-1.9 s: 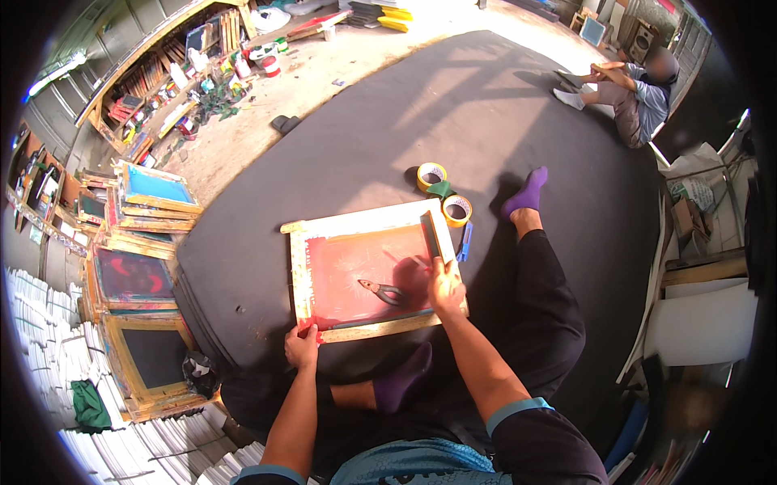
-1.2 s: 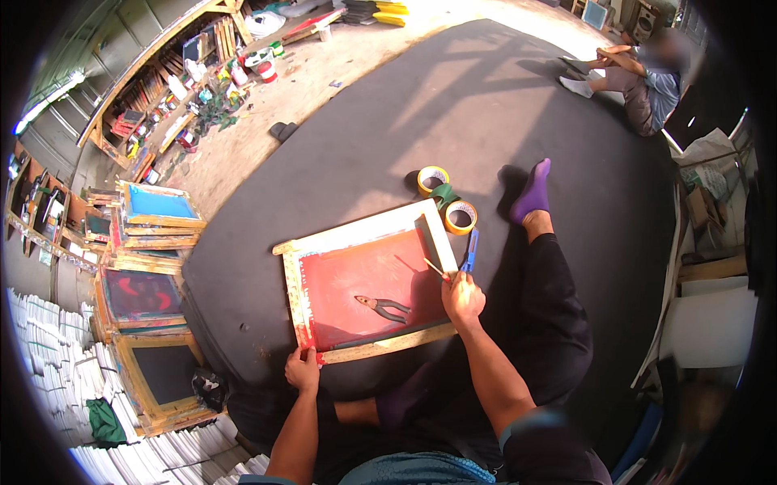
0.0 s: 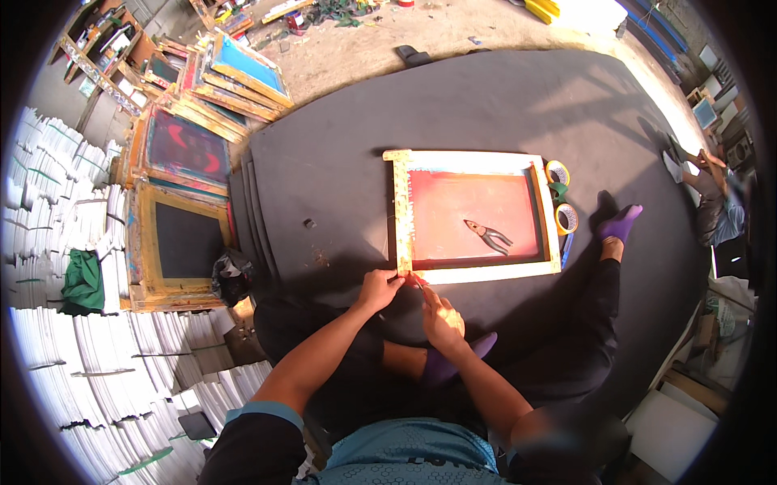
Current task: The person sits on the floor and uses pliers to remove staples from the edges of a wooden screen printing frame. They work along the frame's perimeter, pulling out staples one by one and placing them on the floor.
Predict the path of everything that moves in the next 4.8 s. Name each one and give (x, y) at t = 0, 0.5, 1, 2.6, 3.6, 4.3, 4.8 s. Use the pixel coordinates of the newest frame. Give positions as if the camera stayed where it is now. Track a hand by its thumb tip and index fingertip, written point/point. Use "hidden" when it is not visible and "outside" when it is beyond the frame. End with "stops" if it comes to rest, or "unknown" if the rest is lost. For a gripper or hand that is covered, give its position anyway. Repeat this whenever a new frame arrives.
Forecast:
left hand: (403, 281)/(401, 272) (411, 282)/(412, 276) stops
right hand: (427, 308)/(427, 290) (430, 316)/(432, 296) (424, 318)/(427, 298) (415, 310)/(424, 291) stops

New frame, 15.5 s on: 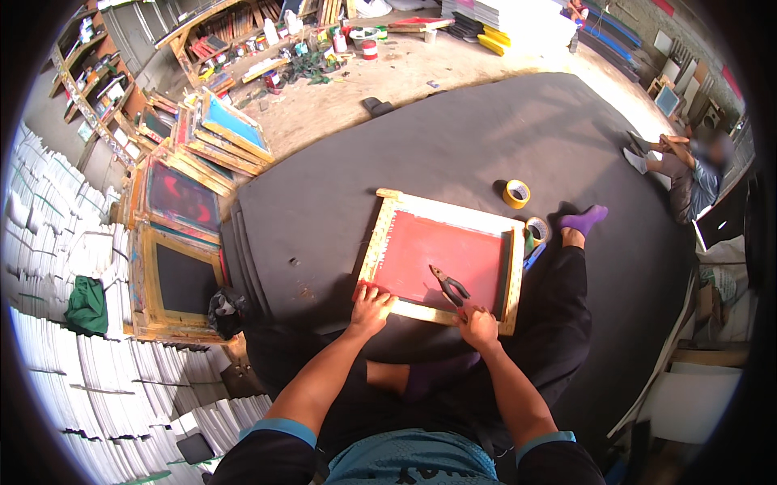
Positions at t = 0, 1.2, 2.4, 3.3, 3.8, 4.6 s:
wooden screen printing frame with red mesh: (442, 261) (443, 263) (443, 270) (418, 251) (422, 248) (420, 221)
dark-handled pliers: (448, 284) (446, 281) (505, 273) (487, 217) (479, 276) (462, 251)
small screwdriver: (459, 310) (438, 268) (390, 178) stops
left hand: (383, 309)/(394, 295) (424, 261)/(415, 270) (373, 275)/(358, 268) (362, 292)/(348, 297) (353, 300)/(367, 293) (409, 299)/(411, 281)
right hand: (456, 319)/(466, 315) (444, 285)/(453, 281) (497, 287)/(510, 279) (481, 228)/(488, 226) (467, 284)/(482, 278) (452, 262)/(462, 259)

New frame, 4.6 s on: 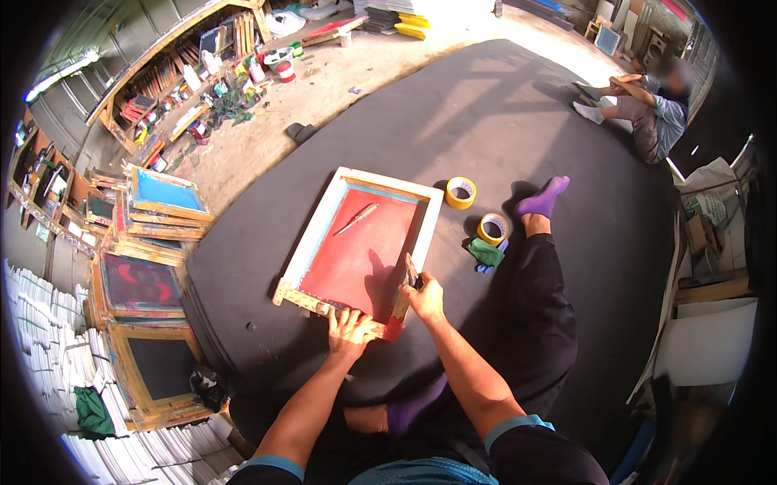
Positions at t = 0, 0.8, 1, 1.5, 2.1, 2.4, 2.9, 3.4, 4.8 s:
dark-handled pliers: (413, 273) (414, 251) (415, 248) (449, 274) (438, 321) (433, 329) (426, 330) (437, 327) (424, 329)
left hand: (373, 335)/(368, 317) (364, 325)/(346, 309) (375, 324)/(355, 312) (372, 325)/(361, 313) (367, 324)/(358, 313) (367, 323)/(358, 313) (368, 323)/(358, 310) (368, 324)/(357, 311) (384, 323)/(379, 315)
right hand: (405, 287)/(416, 280) (406, 263)/(418, 260) (407, 260)/(419, 257) (441, 282)/(445, 282) (434, 318)/(433, 317) (432, 323)/(425, 324) (430, 319)/(417, 325) (431, 322)/(427, 328) (422, 337)/(432, 337)

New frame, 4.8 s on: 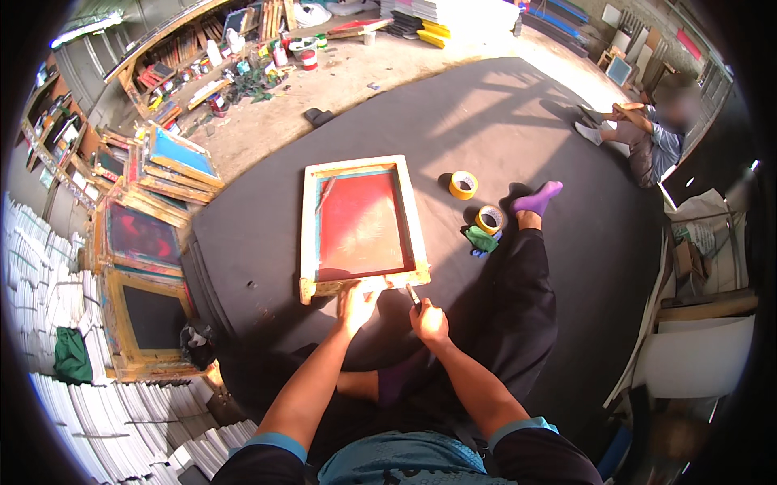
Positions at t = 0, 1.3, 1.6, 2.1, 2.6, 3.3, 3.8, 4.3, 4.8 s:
dark-handled pliers: (415, 301) (397, 307) (408, 298) (430, 284) (428, 287) (429, 287) (430, 290) (429, 290) (432, 284)
left hand: (379, 289)/(375, 281) (299, 294)/(297, 296) (302, 300)/(299, 301) (313, 294)/(304, 286) (308, 293)/(297, 278) stops
right hand: (413, 307)/(422, 310) (390, 308)/(390, 313) (400, 295)/(400, 302) (430, 295)/(439, 286) (432, 296)/(439, 291) (437, 298)/(441, 293) (437, 298)/(443, 296) (434, 296)/(438, 293) (433, 291)/(440, 285)

